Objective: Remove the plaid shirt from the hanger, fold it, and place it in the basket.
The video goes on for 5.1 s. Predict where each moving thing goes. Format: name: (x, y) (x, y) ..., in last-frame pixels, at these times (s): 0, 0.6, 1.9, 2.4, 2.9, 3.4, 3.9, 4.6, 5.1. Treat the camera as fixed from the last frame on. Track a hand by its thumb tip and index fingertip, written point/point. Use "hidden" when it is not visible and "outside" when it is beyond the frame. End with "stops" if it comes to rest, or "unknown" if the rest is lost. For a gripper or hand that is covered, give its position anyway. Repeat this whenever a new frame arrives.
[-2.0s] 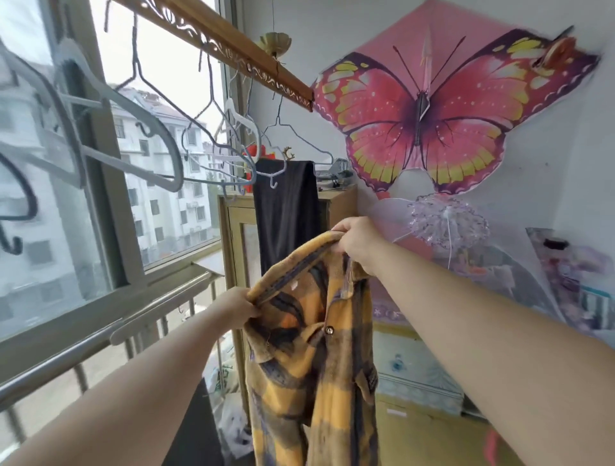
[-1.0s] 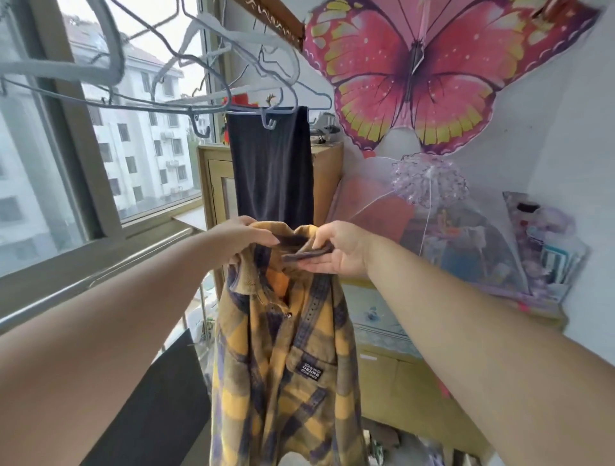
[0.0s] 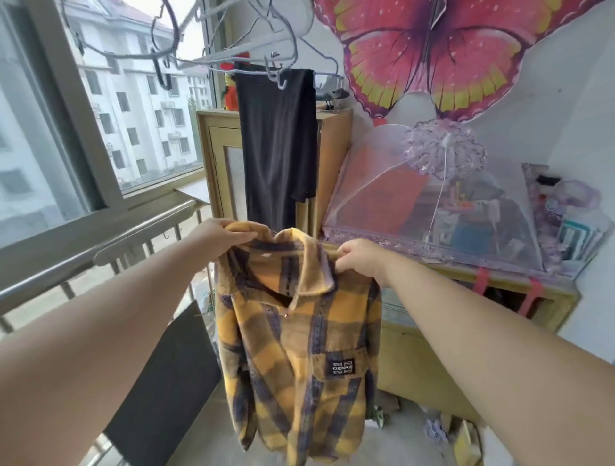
yellow plaid shirt: (300, 341) (308, 322) hidden (284, 369) (286, 384) (304, 386) (322, 363) (308, 376) (306, 373)
left hand: (258, 235)/(249, 233) (256, 253)/(254, 270) unknown
right hand: (339, 269)/(336, 267) (376, 213)/(360, 212) unknown

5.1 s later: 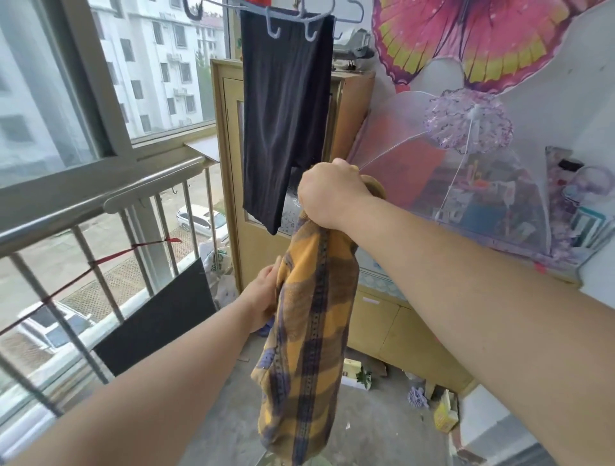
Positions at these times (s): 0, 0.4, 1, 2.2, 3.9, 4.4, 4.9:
yellow plaid shirt: (312, 327) (315, 326) (296, 376) (274, 395) (284, 273) (295, 307) (306, 371)
left hand: (292, 261)/(289, 271) (282, 275)/(315, 308) (269, 298)/(282, 301) (263, 282)/(277, 311) (256, 299)/(270, 302) (247, 301)/(259, 311) (282, 379)/(281, 365)
right hand: (309, 186)/(307, 201) (308, 177)/(305, 179) (307, 237)/(339, 211) (288, 361)/(274, 313) (318, 251)/(305, 249) (333, 331)/(323, 317) (340, 397)/(333, 384)

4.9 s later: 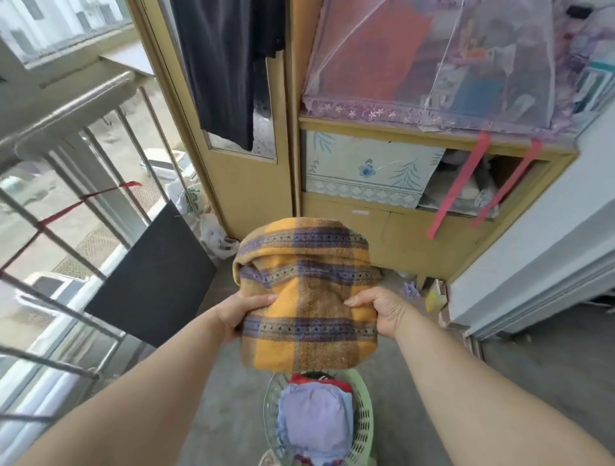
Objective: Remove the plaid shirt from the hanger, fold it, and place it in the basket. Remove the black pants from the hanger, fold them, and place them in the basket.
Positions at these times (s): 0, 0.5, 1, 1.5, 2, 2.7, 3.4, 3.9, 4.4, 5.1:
yellow plaid shirt: (306, 293) (318, 355) (323, 398) (317, 410) (314, 416) (315, 404) (316, 408) (319, 402) stops
left hand: (281, 306)/(279, 292) (297, 366)/(295, 365) (304, 406)/(307, 404) (292, 416)/(293, 412) (301, 403)/(301, 402) (316, 430)/(318, 397) (305, 441)/(313, 393) (301, 417)/(298, 386) (326, 354)/(323, 341) (296, 258)/(289, 241)
right hand: (344, 310)/(335, 299) (348, 372)/(340, 364) (348, 418)/(346, 413) (344, 435)/(353, 415) (347, 441)/(335, 431) (323, 419)/(314, 394) (344, 422)/(325, 392) (346, 398)/(332, 384) (344, 337)/(337, 331) (313, 243)/(308, 230)

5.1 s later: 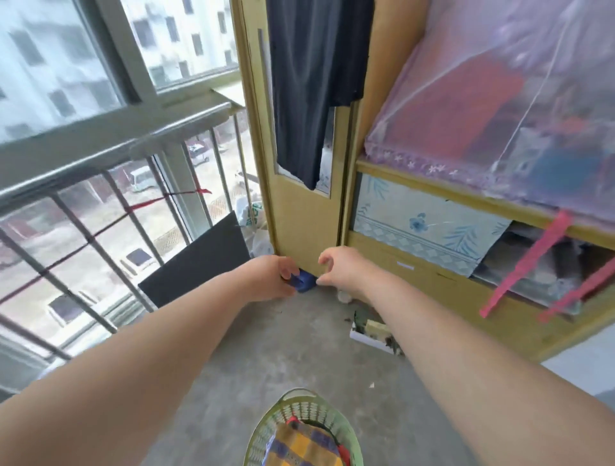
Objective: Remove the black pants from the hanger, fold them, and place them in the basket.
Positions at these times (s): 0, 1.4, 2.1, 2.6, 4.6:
black pants: (312, 77) (312, 77) (313, 65) (320, 70) (274, 151)
left hand: (297, 290)/(298, 272) (346, 43)/(329, 10) outside outside (324, 55)/(301, 71)
right hand: (317, 281)/(319, 267) (341, 14)/outside outside outside outside

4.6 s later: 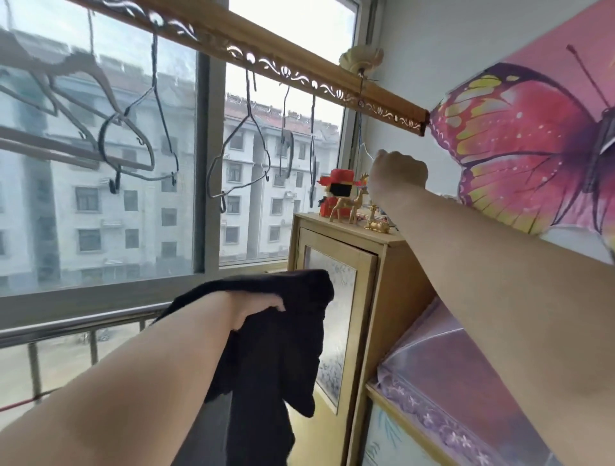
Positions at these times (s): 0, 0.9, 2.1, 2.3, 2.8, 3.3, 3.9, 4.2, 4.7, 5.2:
black pants: (272, 351) (204, 381) outside outside outside outside outside outside outside outside
blue wire hanger: (370, 161) (311, 184) outside stops
left hand: (290, 308)/(277, 310) (238, 282)/(237, 287) outside/(30, 378) outside/(5, 392) (47, 389)/(90, 366) (51, 449)/(71, 402) (49, 438)/(55, 420) (77, 465)/(113, 435) (79, 424)/(92, 412) outside/(39, 341)
right hand: (388, 169)/(388, 160) (340, 223)/(337, 218) (82, 413)/(80, 412) (140, 402)/(158, 404) (185, 418)/(189, 386) (179, 443)/(207, 419) (155, 428)/(160, 431) (107, 422)/(111, 419) outside outside

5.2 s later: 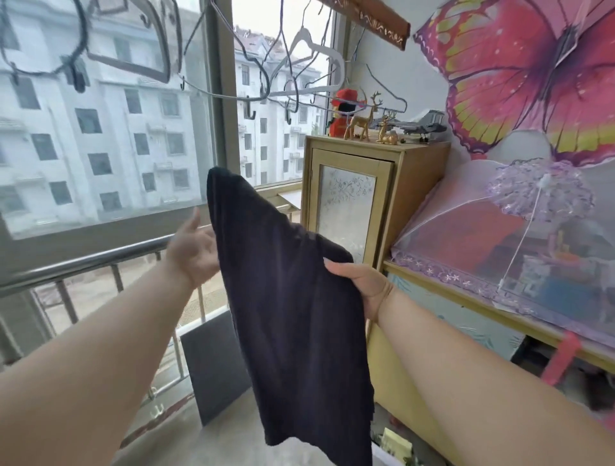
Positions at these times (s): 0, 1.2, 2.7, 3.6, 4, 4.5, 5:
black pants: (298, 331) (283, 347) (288, 443) outside outside stops
left hand: (212, 208)/(238, 218) (246, 280)/(238, 279) (249, 420)/(242, 414) outside outside outside outside
right hand: (319, 269)/(303, 271) (339, 299)/(328, 289) (327, 402)/(324, 406) outside outside outside outside

